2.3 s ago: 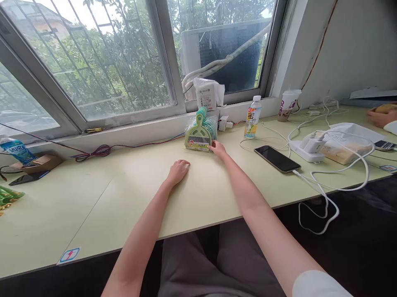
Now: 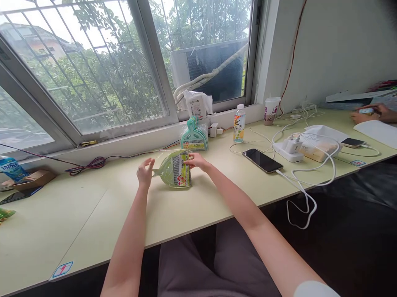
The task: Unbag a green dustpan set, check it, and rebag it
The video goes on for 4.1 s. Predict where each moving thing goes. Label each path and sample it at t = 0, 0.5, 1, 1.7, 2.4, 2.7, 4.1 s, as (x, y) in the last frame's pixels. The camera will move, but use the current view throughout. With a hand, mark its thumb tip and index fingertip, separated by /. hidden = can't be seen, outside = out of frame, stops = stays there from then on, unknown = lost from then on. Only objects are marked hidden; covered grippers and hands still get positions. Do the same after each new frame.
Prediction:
light green dustpan: (174, 171) (185, 157) (178, 158) (187, 173) (187, 173) (172, 171) (196, 180)
small green brush with gray bristles: (173, 170) (184, 157) (177, 157) (186, 172) (186, 172) (198, 156) (196, 179)
clear plastic bag: (169, 167) (144, 172) (127, 179) stops
yellow printed label card: (184, 169) (192, 161) (184, 163) (235, 151) stops
left hand: (155, 160)/(154, 160) (133, 175)/(133, 173) (168, 160)/(168, 156) (176, 162)/(181, 164) (174, 162)/(179, 162) (159, 165)/(163, 168) (176, 173)/(178, 167)
right hand: (182, 163)/(183, 159) (193, 155)/(196, 152) (188, 156)/(189, 155) (189, 155)/(189, 158) (182, 160)/(185, 162) (194, 145)/(196, 149) (187, 174)/(191, 171)

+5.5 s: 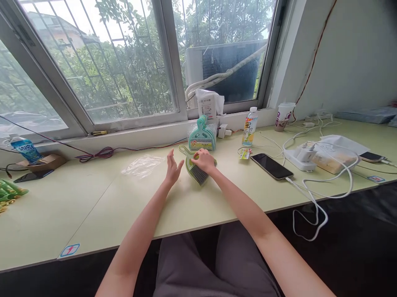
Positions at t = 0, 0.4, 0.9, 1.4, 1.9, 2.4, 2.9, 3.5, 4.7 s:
light green dustpan: (197, 167) (188, 162) (178, 164) (180, 164) (181, 166) (182, 165) (179, 159) (181, 156) (183, 157)
small green brush with gray bristles: (197, 167) (188, 163) (177, 164) (179, 164) (180, 165) (181, 164) (178, 158) (180, 156) (182, 156)
yellow printed label card: (245, 153) (245, 153) (244, 152) (198, 147) (180, 169) (181, 170) (183, 164) (185, 161) (188, 159)
left hand: (184, 160)/(178, 149) (182, 163)/(183, 158) (171, 163)/(172, 162) (173, 161)/(174, 162) (175, 163)/(178, 162) (179, 167)/(181, 163) (176, 165)/(176, 158) (179, 162)/(176, 154) (168, 159)/(164, 154)
right hand: (192, 159)/(195, 159) (206, 150)/(205, 151) (236, 156)/(233, 155) (201, 148)/(195, 151) (193, 166)/(191, 169) (196, 166)/(190, 170) (200, 159)/(190, 156) (188, 161)/(190, 158) (192, 160)/(193, 159)

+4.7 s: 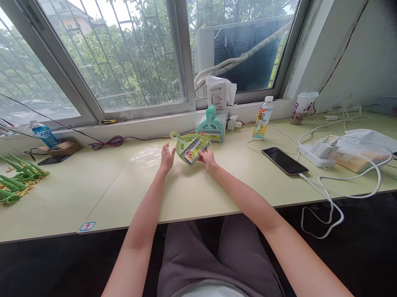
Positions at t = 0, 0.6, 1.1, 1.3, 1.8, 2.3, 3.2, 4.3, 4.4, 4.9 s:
light green dustpan: (190, 148) (193, 152) (190, 154) (189, 155) (190, 156) (190, 156) (188, 153) (190, 142) stops
small green brush with gray bristles: (189, 147) (192, 151) (189, 154) (188, 155) (189, 155) (189, 155) (187, 153) (190, 142) stops
clear plastic bag: (147, 155) (165, 155) (157, 156) (156, 157) (155, 160) (155, 160) (172, 145) (181, 135) (181, 135) (185, 136)
left hand: (175, 148)/(170, 144) (167, 158)/(172, 157) (168, 163)/(173, 158) (168, 162)/(172, 160) (171, 161)/(171, 158) (168, 164)/(172, 157) (176, 155)/(184, 146) (185, 148)/(189, 146) (184, 147)/(187, 145) (189, 150)/(193, 147)

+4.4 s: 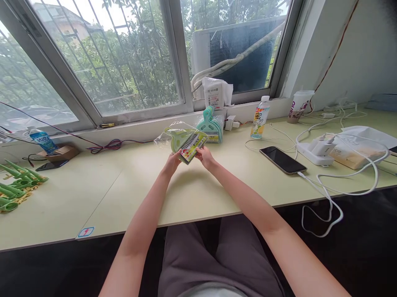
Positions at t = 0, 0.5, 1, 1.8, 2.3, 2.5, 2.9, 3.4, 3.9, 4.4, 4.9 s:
light green dustpan: (187, 144) (190, 143) (193, 141) (194, 142) (189, 146) (180, 148) (181, 149) (184, 150) (185, 152) (185, 153) (195, 148)
small green brush with gray bristles: (187, 144) (190, 143) (193, 141) (194, 141) (188, 146) (180, 147) (181, 149) (183, 149) (184, 151) (184, 151) (195, 146)
clear plastic bag: (177, 137) (182, 138) (190, 141) (192, 143) (189, 149) (181, 150) (181, 150) (184, 151) (185, 153) (185, 154) (195, 149)
yellow printed label card: (194, 148) (196, 148) (197, 147) (198, 149) (193, 153) (184, 151) (185, 154) (188, 154) (188, 155) (188, 158) (197, 153)
left hand: (182, 149)/(185, 147) (187, 151)/(191, 148) (197, 157)/(200, 151) (189, 151)/(192, 150) (185, 156)/(183, 151) (174, 153)/(177, 150) (176, 155)/(178, 152) (180, 158)/(183, 155) (182, 162)/(183, 156) (183, 164)/(185, 157) (194, 164)/(192, 154)
right hand: (196, 148)/(195, 146) (196, 149)/(196, 148) (199, 147)/(200, 147) (199, 149)/(200, 147) (198, 149)/(196, 151) (207, 147)/(201, 146) (199, 148)/(197, 149) (198, 148)/(199, 149) (200, 147)/(199, 150) (198, 151)/(198, 147) (208, 148)/(208, 145)

